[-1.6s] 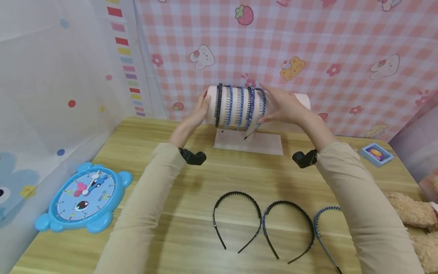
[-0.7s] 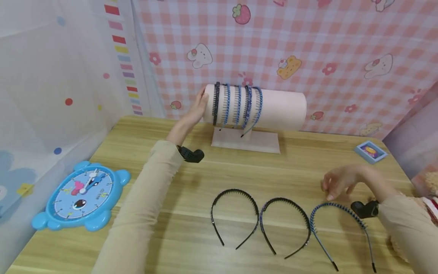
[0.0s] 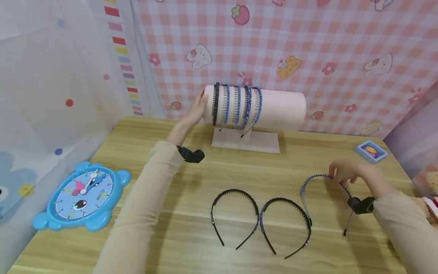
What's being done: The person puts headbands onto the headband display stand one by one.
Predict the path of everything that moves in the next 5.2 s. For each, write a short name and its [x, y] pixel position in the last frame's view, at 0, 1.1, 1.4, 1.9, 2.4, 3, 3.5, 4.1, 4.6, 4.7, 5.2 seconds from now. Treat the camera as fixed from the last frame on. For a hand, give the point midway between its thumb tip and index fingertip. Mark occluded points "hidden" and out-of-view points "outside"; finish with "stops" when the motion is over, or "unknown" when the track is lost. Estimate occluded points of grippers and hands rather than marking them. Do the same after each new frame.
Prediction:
blue toothed headband: [327, 198] [314, 128] [307, 116] [297, 111] [294, 113] [283, 112] [278, 112] [269, 111] stops
right hand: [327, 178] [310, 119] [305, 110] [294, 101] [290, 101] [282, 98] [276, 96] [266, 94] [290, 94] [293, 103] [285, 189]

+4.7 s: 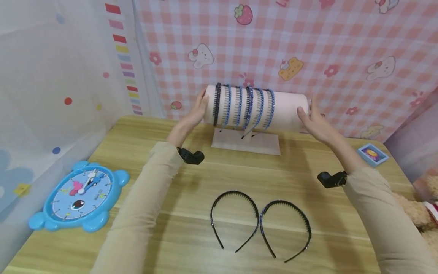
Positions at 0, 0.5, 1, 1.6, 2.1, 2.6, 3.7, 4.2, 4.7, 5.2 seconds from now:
black headband with blue beads: [285, 225] [285, 225] [292, 207] [303, 164] [310, 129] [303, 113] [303, 114] [295, 113] [282, 112] [280, 112]
right hand: [295, 105] [286, 191] [292, 188] [306, 147] [311, 114] [300, 99] [298, 107] [289, 107] [276, 106] [274, 107]

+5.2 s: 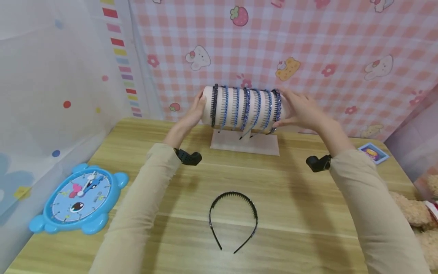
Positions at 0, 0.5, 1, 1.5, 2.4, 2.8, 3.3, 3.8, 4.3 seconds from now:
black headband with blue beads: [233, 217] [233, 217] [233, 217] [245, 203] [301, 152] [307, 126] [300, 115] [301, 113] hidden
right hand: [272, 107] [279, 137] [244, 188] [254, 182] [308, 140] [305, 118] [298, 106] [296, 105] unknown

